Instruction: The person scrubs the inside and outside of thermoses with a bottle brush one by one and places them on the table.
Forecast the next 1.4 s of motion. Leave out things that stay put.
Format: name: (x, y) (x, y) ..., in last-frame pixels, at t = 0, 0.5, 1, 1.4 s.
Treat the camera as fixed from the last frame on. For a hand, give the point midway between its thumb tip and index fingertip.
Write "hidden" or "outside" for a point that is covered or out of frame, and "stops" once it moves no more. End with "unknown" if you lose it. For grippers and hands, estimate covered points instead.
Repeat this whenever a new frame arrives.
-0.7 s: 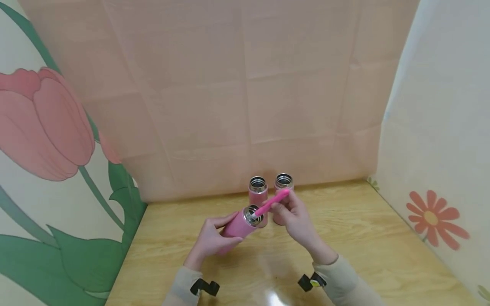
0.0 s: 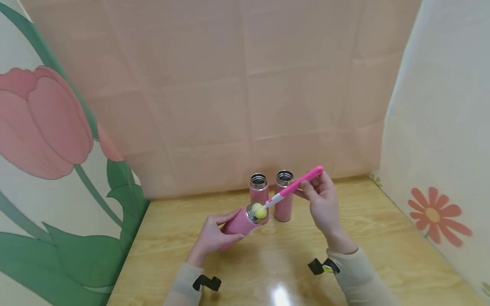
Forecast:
bottle brush with pink handle and yellow sponge: (281, 196) (286, 193) (289, 191) (294, 187)
right hand: (312, 178) (318, 176) (321, 175) (330, 170)

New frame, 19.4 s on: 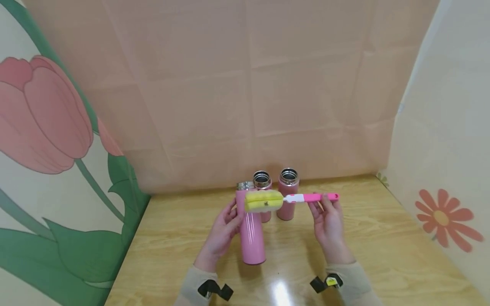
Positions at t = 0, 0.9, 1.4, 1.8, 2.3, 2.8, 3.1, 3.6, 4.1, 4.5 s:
pink thermos: (250, 224) (246, 224) (245, 223) (246, 222) (249, 222) (250, 225) (250, 226) (246, 222) (243, 218) (241, 216)
bottle brush with pink handle and yellow sponge: (292, 199) (291, 200) (290, 199) (290, 199) (292, 196) (292, 196) (292, 198) (291, 203) (286, 215) (286, 223)
left hand: (250, 205) (251, 206) (250, 205) (249, 205) (251, 206) (253, 207) (252, 206) (247, 205) (242, 202) (240, 202)
right hand: (333, 193) (335, 193) (336, 193) (337, 191) (338, 191) (338, 192) (337, 192) (333, 194) (324, 195) (320, 198)

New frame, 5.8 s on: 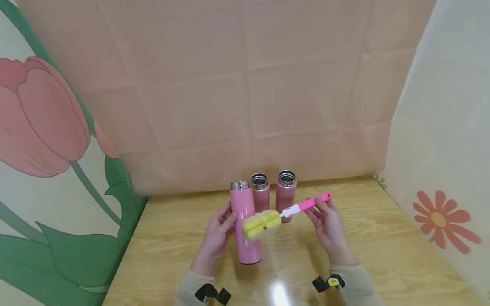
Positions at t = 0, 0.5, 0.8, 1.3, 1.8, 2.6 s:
bottle brush with pink handle and yellow sponge: (288, 212) (290, 204) (290, 203) (293, 201) (296, 199) (296, 198)
left hand: (246, 207) (250, 211) stops
right hand: (327, 197) (332, 197) (332, 197) (337, 196) stops

